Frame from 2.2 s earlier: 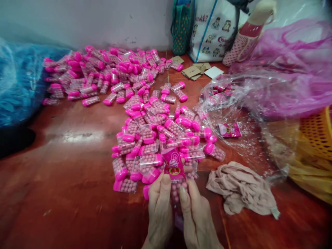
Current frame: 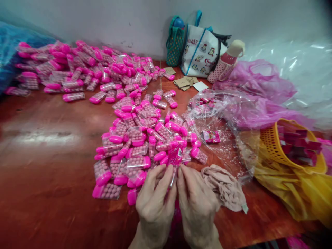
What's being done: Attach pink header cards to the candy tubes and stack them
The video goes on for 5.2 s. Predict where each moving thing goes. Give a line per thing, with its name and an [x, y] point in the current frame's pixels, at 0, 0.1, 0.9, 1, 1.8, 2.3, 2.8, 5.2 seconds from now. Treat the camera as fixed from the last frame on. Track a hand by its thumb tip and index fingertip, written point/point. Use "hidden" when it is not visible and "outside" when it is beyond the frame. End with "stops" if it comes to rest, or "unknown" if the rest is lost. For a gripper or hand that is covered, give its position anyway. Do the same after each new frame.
pink-capped candy tube: [174, 177] [175, 175] [169, 176] [167, 177] [158, 176] [164, 180] [164, 187] outside
pink printed label sleeve: [175, 155] [176, 154] [168, 152] [168, 151] [156, 164] [158, 167] [162, 180] outside
crumpled beige cloth: [225, 187] [225, 187] [225, 187] [225, 187] [225, 187] [225, 187] [225, 187] [218, 182]
left hand: [173, 183]/[177, 168] [178, 188]/[176, 170] [168, 176]/[169, 181] [168, 175]/[167, 179] [165, 171]/[161, 161] [159, 166]/[158, 168] [163, 176]/[161, 160] [214, 199]/[219, 183]
right hand: [184, 178]/[179, 164] [186, 174]/[182, 161] [182, 184]/[177, 173] [186, 181]/[180, 169] [167, 173]/[167, 154] [161, 187]/[169, 167] [160, 200]/[168, 177] unknown

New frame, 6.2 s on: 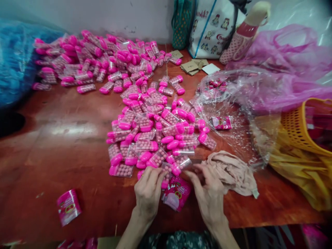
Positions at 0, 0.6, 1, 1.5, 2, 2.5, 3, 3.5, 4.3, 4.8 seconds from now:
pink printed label sleeve: [176, 194] [180, 193] [182, 188] [182, 189] [174, 169] [167, 168] [164, 172] [157, 164] [145, 160] [148, 157]
left hand: [164, 173]/[165, 171] [174, 196]/[173, 191] [177, 190]/[176, 189] [182, 197]/[176, 179] [172, 170]/[170, 171] [164, 163]/[161, 160] [164, 165]/[160, 164] [162, 167]/[153, 158] [150, 166]/[148, 161] [148, 161]/[141, 157]
right hand: [187, 171]/[191, 167] [182, 178]/[185, 177] [188, 170]/[189, 167] [193, 177]/[197, 180] [175, 173]/[178, 183] [174, 175]/[173, 168] [179, 168]/[176, 183] [171, 171]/[167, 176] [188, 165]/[184, 160] [187, 162]/[188, 157]

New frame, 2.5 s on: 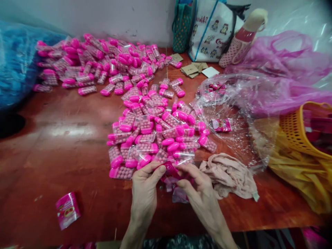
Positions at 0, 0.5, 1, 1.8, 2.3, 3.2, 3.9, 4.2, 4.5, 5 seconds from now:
pink-capped candy tube: [183, 167] [183, 167] [183, 167] [183, 167] [183, 164] [176, 163] [179, 166] [180, 166] [180, 165] [181, 168]
pink printed label sleeve: [170, 172] [167, 175] [159, 167] [148, 163] [151, 159] [144, 157] [151, 155] [152, 154] [153, 154] [155, 152]
left hand: [165, 165]/[162, 163] [166, 167]/[162, 166] [163, 170]/[154, 161] [151, 169]/[149, 164] [149, 163]/[142, 159] [143, 158]/[138, 157] [148, 157]/[144, 154] [150, 159]/[144, 156] [147, 156]/[146, 153] [150, 156]/[151, 151]
right hand: [175, 177]/[174, 171] [180, 170]/[177, 186] [172, 173]/[168, 179] [189, 167]/[185, 163] [188, 165]/[189, 160] [174, 166]/[184, 161] [173, 170]/[184, 166] [175, 170]/[186, 166] stops

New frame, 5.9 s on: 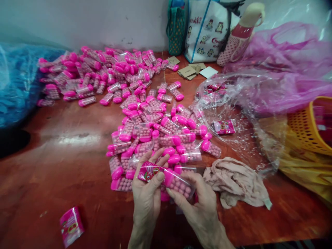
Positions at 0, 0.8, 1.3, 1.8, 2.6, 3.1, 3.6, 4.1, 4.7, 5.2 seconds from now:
pink-capped candy tube: [178, 184] [187, 186] [176, 178] [175, 179] [172, 177] [169, 181] [166, 187] [174, 182] [177, 180] [180, 182]
pink printed label sleeve: [151, 173] [163, 167] [160, 157] [161, 159] [160, 159] [159, 162] [153, 169] [161, 165] [192, 160] [201, 164]
left hand: [162, 170]/[150, 153] [177, 180]/[178, 169] [167, 166]/[169, 165] [167, 172]/[173, 166] [167, 170]/[173, 169] [159, 162]/[169, 158] [155, 169]/[161, 170] [167, 171]/[173, 172] [184, 186]/[182, 178] [191, 186]/[189, 178]
right hand: [173, 190]/[179, 182] [179, 191]/[182, 186] [177, 190]/[174, 177] [181, 192]/[173, 179] [175, 190]/[171, 175] [174, 183]/[166, 190] [168, 197]/[167, 182] [171, 193]/[170, 177] [182, 169]/[180, 172] [183, 172]/[182, 172]

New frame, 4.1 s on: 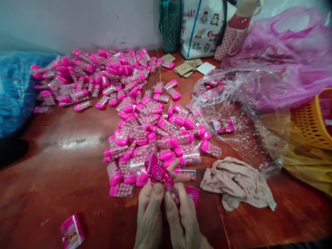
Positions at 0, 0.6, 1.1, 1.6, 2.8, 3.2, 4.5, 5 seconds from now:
pink-capped candy tube: [171, 188] [171, 189] [175, 190] [178, 186] [172, 181] [170, 180] outside [75, 226]
pink printed label sleeve: [158, 171] [188, 166] [197, 170] [192, 169] [167, 164] [168, 168] outside [75, 226]
left hand: [163, 178]/[170, 179] [181, 193]/[180, 184] [188, 193]/[187, 184] [187, 188]/[179, 170] [171, 168]/[172, 167] [172, 172]/[174, 165] outside [88, 224]/[80, 216]
right hand: [168, 201]/[168, 181] [179, 176]/[177, 178] [180, 178]/[180, 178] [176, 180]/[174, 184] [173, 189]/[174, 161] [173, 188]/[173, 168] [185, 180]/[186, 167] [183, 178]/[185, 168]

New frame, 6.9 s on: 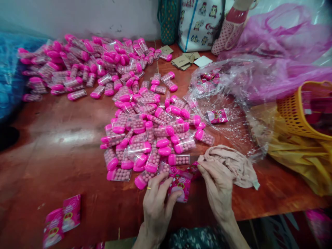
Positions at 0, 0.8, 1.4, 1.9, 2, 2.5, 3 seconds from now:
pink printed label sleeve: [180, 186] [166, 193] [162, 183] [165, 175] [165, 175] [163, 183] [156, 178]
left hand: [175, 190]/[173, 179] [171, 185]/[170, 187] [165, 178]/[163, 176] [161, 177]/[156, 166] [160, 178]/[158, 170] [159, 178]/[162, 185] [148, 165]/[149, 171]
right hand: [201, 169]/[197, 165] [174, 192]/[170, 200] [170, 189]/[170, 194] [173, 181]/[172, 194] [173, 181]/[172, 194] [169, 183]/[173, 198] [169, 179]/[174, 189]

